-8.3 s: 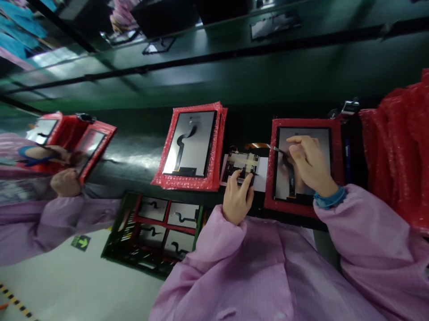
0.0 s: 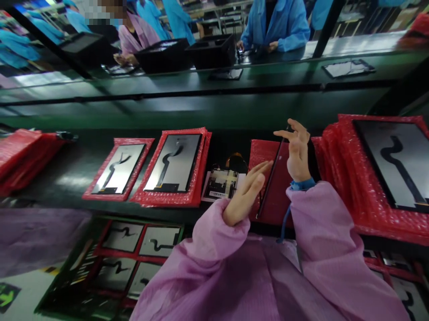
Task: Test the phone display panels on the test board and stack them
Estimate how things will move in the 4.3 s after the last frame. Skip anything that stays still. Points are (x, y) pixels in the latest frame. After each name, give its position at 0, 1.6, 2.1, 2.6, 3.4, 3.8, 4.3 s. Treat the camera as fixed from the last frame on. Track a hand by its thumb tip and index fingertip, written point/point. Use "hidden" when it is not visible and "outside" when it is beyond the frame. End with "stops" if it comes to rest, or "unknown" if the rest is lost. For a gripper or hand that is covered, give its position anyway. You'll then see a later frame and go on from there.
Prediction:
display panel with black flex cable: (269, 180) (254, 175) (254, 176) (270, 175) (271, 181) (275, 187) (285, 176)
right hand: (293, 141)/(273, 134) (252, 181)/(273, 141) (271, 163)/(264, 157) (280, 167)/(266, 147) (282, 165)/(267, 151) (289, 169)/(281, 153) (302, 176)/(305, 159)

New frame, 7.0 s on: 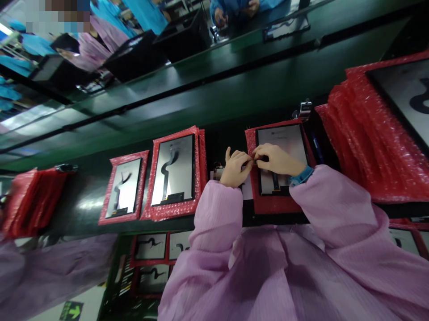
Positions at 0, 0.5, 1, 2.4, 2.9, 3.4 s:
display panel with black flex cable: (282, 160) (282, 160) (282, 160) (280, 159) (292, 153) (223, 155)
red bubble wrap sleeve: (280, 167) (280, 167) (280, 167) (279, 166) (291, 161) (220, 166)
left hand: (249, 162)/(251, 166) (249, 161)/(252, 166) (250, 161)/(252, 166) (276, 193)/(272, 171) (281, 193)/(252, 162) (191, 172)/(196, 165)
right hand: (256, 162)/(256, 165) (255, 162)/(256, 164) (256, 162)/(256, 165) (297, 121)/(296, 123) unknown

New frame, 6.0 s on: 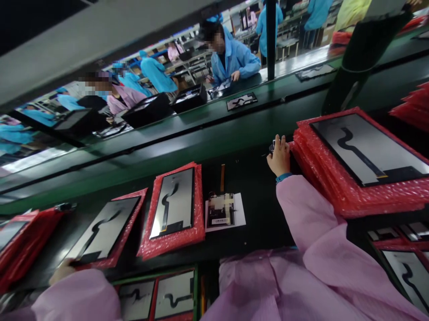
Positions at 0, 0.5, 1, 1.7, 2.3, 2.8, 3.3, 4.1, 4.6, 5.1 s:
display panel with black flex cable: hidden hidden (242, 187) (260, 193) stops
red bubble wrap sleeve: hidden hidden (248, 191) (263, 194) stops
orange test board ribbon cable: (223, 177) (223, 177) (223, 177) (223, 177) (223, 177) (217, 171) (227, 177) (234, 185) (236, 185) (237, 187)
right hand: (271, 154)/(276, 136) (235, 178)/(231, 182) (279, 152)/(253, 162) unknown

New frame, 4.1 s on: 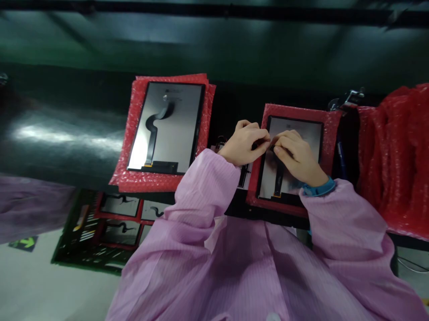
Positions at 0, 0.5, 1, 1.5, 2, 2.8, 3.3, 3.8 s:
orange test board ribbon cable: (264, 141) (265, 142) (265, 145) (262, 147) (262, 147) (261, 146) (255, 137) (251, 139)
left hand: (267, 143)/(266, 147) (267, 144)/(266, 148) (268, 145)/(266, 149) (269, 150)/(265, 151) (270, 151)/(268, 153) (269, 152)/(265, 152) (257, 117)/(259, 125) (261, 197)/(270, 190)
right hand: (274, 146)/(276, 155) (272, 148)/(274, 156) (270, 150)/(275, 157) (270, 155)/(276, 159) (269, 154)/(275, 159) (268, 154)/(274, 159) (291, 132)/(285, 137) (310, 188)/(317, 176)

